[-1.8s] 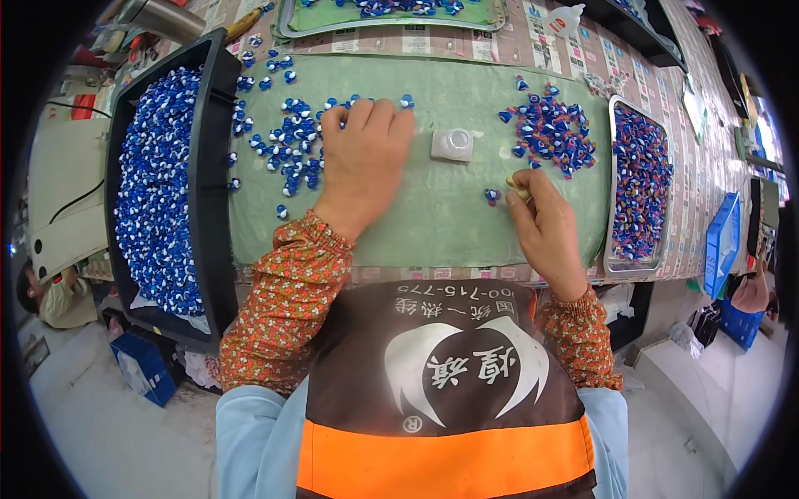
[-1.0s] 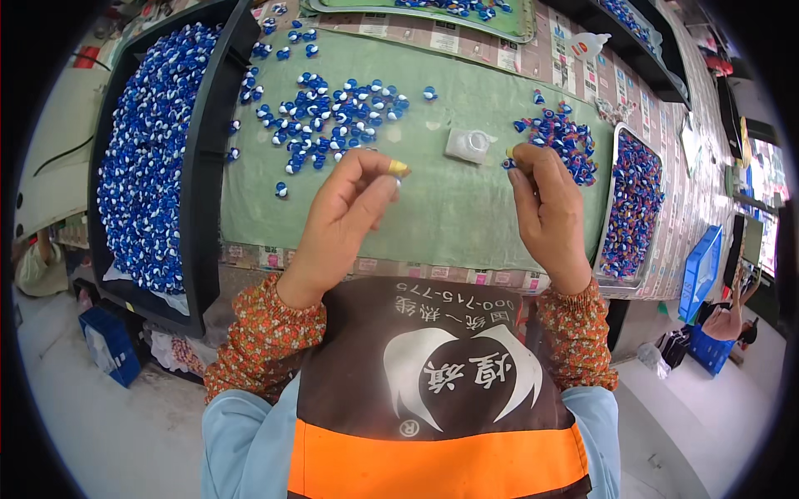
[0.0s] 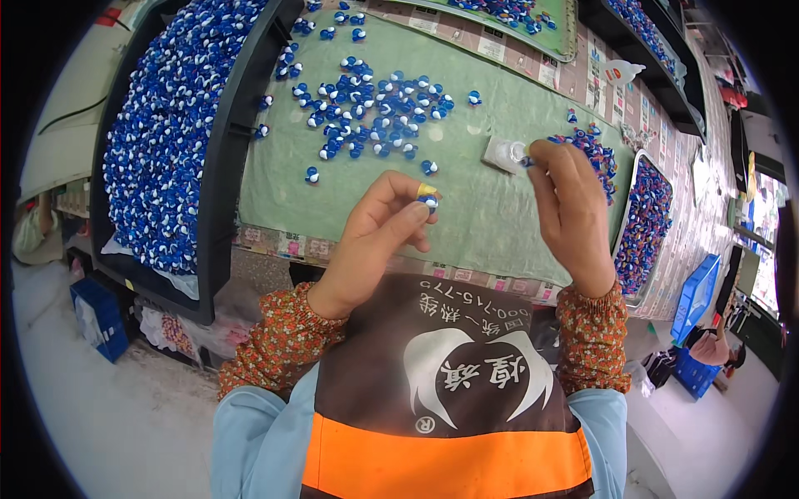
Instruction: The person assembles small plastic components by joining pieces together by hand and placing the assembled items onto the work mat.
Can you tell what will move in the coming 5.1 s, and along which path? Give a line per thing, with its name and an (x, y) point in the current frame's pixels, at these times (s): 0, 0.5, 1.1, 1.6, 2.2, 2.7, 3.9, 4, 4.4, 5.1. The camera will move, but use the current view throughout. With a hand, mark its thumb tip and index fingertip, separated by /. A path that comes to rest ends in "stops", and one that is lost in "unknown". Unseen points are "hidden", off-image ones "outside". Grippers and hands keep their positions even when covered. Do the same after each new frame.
blue and white plastic piece: (429, 203) (448, 212) (446, 234) (443, 237) (447, 233) (430, 218) (449, 222) stops
blue and red plastic piece: (527, 161) (463, 215) (455, 236) (452, 236) (457, 232) (433, 227) stops
blue and white plastic piece: hidden hidden hidden hidden hidden hidden (441, 133) (436, 138) (425, 182) (445, 202)
blue and red plastic piece: hidden hidden hidden hidden hidden hidden (535, 194) (538, 190) (523, 156) (478, 205)
left hand: (421, 207)/(426, 198) (430, 215)/(436, 206) (434, 238)/(434, 223) (431, 241)/(431, 226) (431, 241)/(434, 221) (412, 226)/(412, 205) (443, 135)/(445, 120) (436, 143)/(440, 129) (419, 190)/(424, 178) (435, 204)/(444, 194)
right hand: (542, 168)/(541, 148) (471, 227)/(476, 203) (460, 244)/(467, 242) (455, 245)/(467, 246) (471, 239)/(478, 227) (558, 141)/(558, 135) (536, 204)/(540, 188) (539, 201)/(543, 186) (533, 167)/(531, 146) (489, 215)/(491, 192)

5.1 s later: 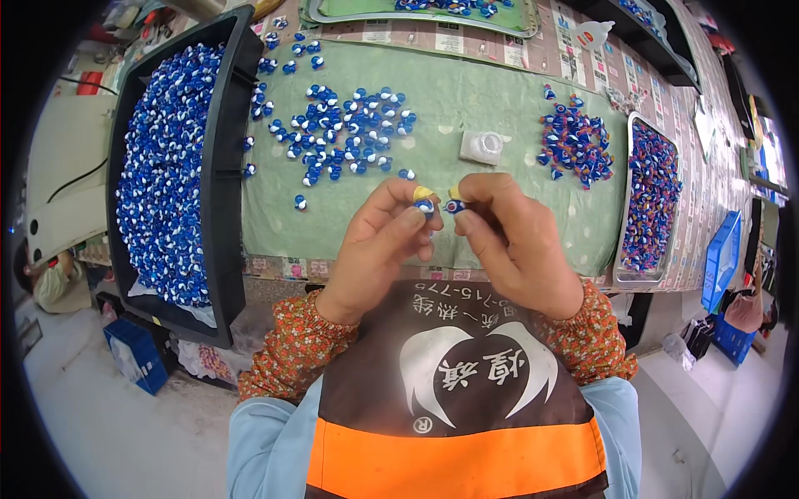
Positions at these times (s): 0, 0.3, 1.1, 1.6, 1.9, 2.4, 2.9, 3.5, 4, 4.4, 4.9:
blue and white plastic piece: (424, 207) (430, 214) (429, 235) (398, 212) (402, 213) (426, 225) (432, 244) (431, 249) (436, 258) (434, 259) (382, 219)
blue and red plastic piece: (454, 206) (449, 213) (444, 233) (412, 215) (416, 218) (443, 226) (446, 244) (445, 248) (443, 255) (441, 256) (397, 220)
left hand: (414, 212)/(423, 200) (422, 218)/(425, 205) (427, 241)/(422, 226) (394, 224)/(391, 203) (396, 223)/(394, 204) (418, 237)/(416, 217) (425, 248)/(424, 230) (424, 252)/(424, 238) (413, 261)/(419, 264) (410, 267)/(413, 272) (376, 230)/(369, 211)
right hand: (468, 214)/(465, 190) (458, 223)/(460, 208) (450, 240)/(457, 236) (556, 168)/(557, 158) (549, 164)/(547, 148) (459, 244)/(463, 219) (450, 253)/(456, 244) (446, 255)/(454, 246) (450, 259)/(449, 252) (449, 261)/(447, 253) (527, 222)/(529, 211)

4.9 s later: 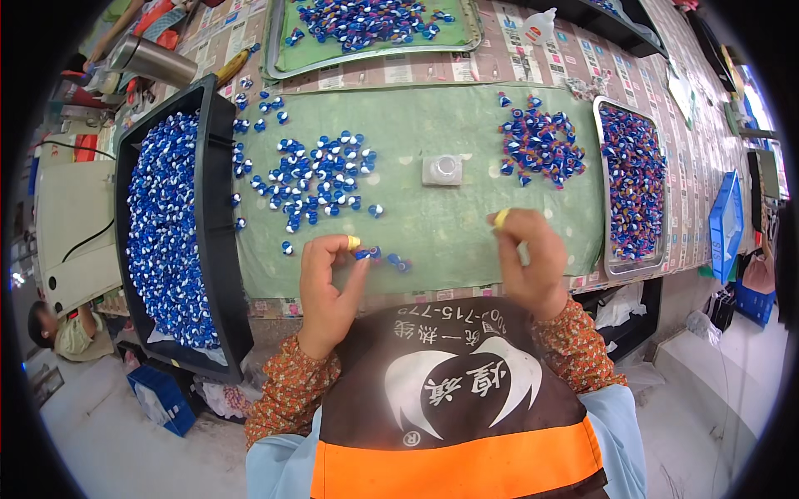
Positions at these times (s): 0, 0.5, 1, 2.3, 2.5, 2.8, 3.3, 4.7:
blue and white plastic piece: (361, 254) (376, 254) stops
blue and red plastic piece: (373, 253) (387, 255) stops
blue and red plastic piece: hidden hidden (490, 219) (493, 220) (493, 220) (492, 218) (474, 165) (462, 164)
left hand: (361, 264)/(350, 248) (366, 260)/(362, 248) (353, 257)/(349, 250) (355, 228)/(352, 218) (378, 225)/(377, 213) (376, 221)/(379, 208) (380, 216)/(381, 200) (371, 259)/(370, 242)
right hand: (501, 234)/(498, 224) (521, 173)/(521, 162) (495, 214)/(503, 208) (499, 229)/(502, 212) (500, 230)/(500, 214) (501, 224)/(497, 209) (488, 170)/(477, 154) (478, 168)/(464, 152)

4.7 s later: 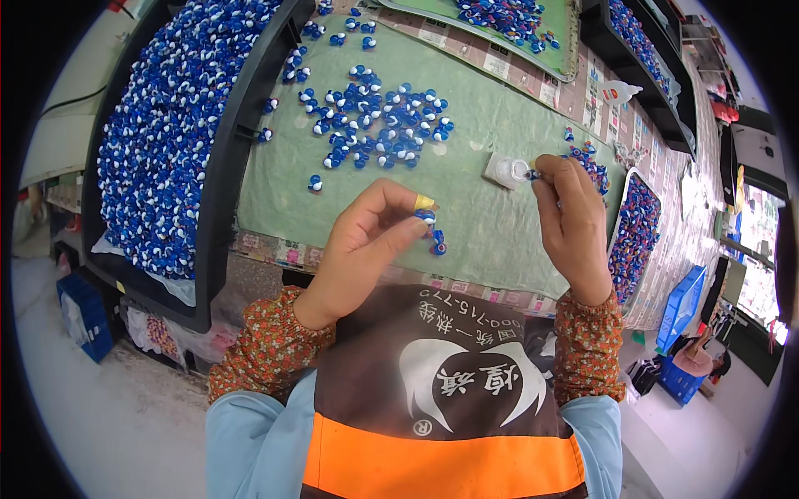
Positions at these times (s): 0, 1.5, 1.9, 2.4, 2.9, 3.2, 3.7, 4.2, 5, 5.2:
blue and white plastic piece: (438, 236) (438, 236) (438, 236) (438, 236) (438, 236) (438, 236) (438, 236) (438, 236) (424, 244) (423, 239)
blue and white plastic piece: (424, 218) (430, 250) (435, 257) (427, 274) (431, 270) (421, 265) (419, 259) (426, 260) (452, 237) (461, 231)
blue and red plastic piece: (533, 175) (470, 253) (468, 258) (465, 275) (471, 277) (475, 270) (475, 265) (482, 264) (482, 243) hidden
left hand: (421, 228)/(422, 210) (423, 254)/(422, 239) (425, 260)/(427, 244) (397, 273)/(413, 281) (398, 280)/(410, 286) (404, 273)/(416, 271) (407, 266)/(403, 245) (410, 264)/(411, 254) (405, 246)/(430, 222) (415, 246)/(427, 226)
right hand: (543, 184)/(543, 166) (453, 258)/(463, 255) (450, 261)/(459, 251) (445, 276)/(451, 247) (442, 284)/(447, 254) (444, 277)/(459, 267) (439, 276)/(457, 256) (440, 274)/(458, 253) (461, 250)/(469, 230) (465, 254)/(471, 234)

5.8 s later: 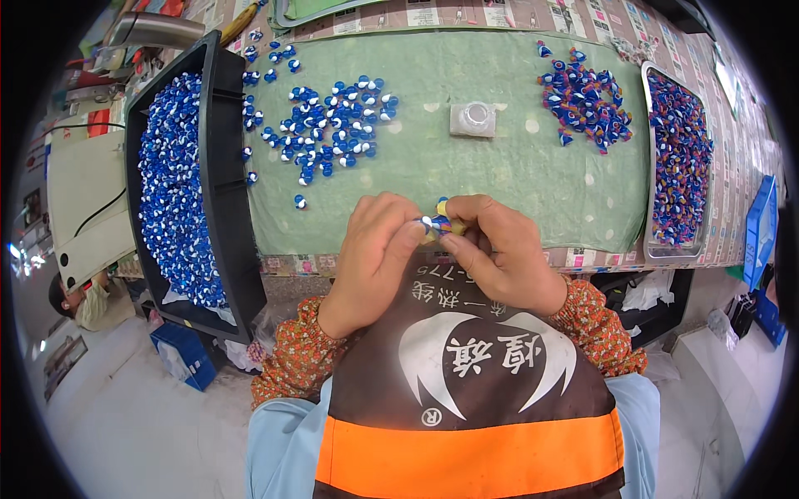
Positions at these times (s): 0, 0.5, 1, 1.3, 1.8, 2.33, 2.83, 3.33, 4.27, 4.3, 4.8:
blue and white plastic piece: (426, 223) (426, 224) (426, 225) (425, 225) (425, 229) (425, 232) (427, 236) (444, 206) (431, 217) stops
blue and red plastic piece: (441, 225) (438, 227) (440, 227) (441, 227) (436, 230) (437, 233) (439, 235) (456, 213) (441, 224) stops
blue and white plastic piece: (399, 202) (399, 202) (399, 202) (399, 202) (399, 202) (399, 202) (399, 202) (399, 202) (419, 187) (419, 182) (420, 170)
blue and red plastic piece: (410, 206) (410, 206) (410, 206) (410, 206) (410, 206) (410, 206) (410, 206) (410, 206) (430, 191) (430, 186) (432, 175)
left hand: (422, 227)/(417, 226) (416, 220)/(415, 228) (419, 227)/(416, 225) (421, 230)/(417, 224) (417, 226)/(414, 228) (420, 226)/(414, 231) (422, 229)/(416, 235) (351, 202)/(351, 200) (407, 201)/(397, 183) (405, 198)/(395, 181) (293, 486)/(292, 474)
right hand: (449, 239)/(446, 210) (444, 245)/(448, 218) (442, 248)/(445, 218) (444, 246)/(446, 215) (441, 252)/(446, 223) (444, 249)/(446, 225) (448, 248)/(443, 223) (466, 207)/(470, 186) (501, 207)/(499, 196) (506, 206)/(504, 196) (559, 191)/(560, 180)

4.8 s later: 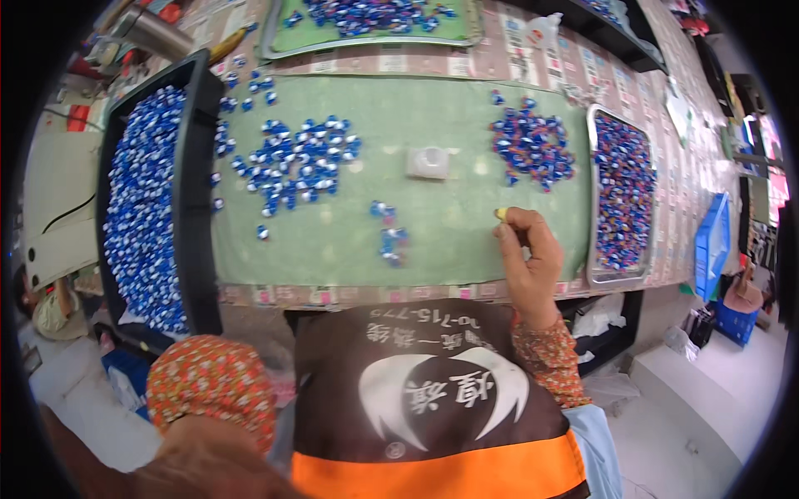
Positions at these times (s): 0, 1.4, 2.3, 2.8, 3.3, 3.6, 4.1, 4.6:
blue and red plastic piece: hidden (499, 173) (492, 198) (488, 214) stops
left hand: outside/(268, 497) outside unknown
right hand: (504, 229)/(505, 218) (502, 179)/(508, 165) (498, 225)/(489, 209) (495, 221)/(492, 192) (488, 222)/(490, 202) stops

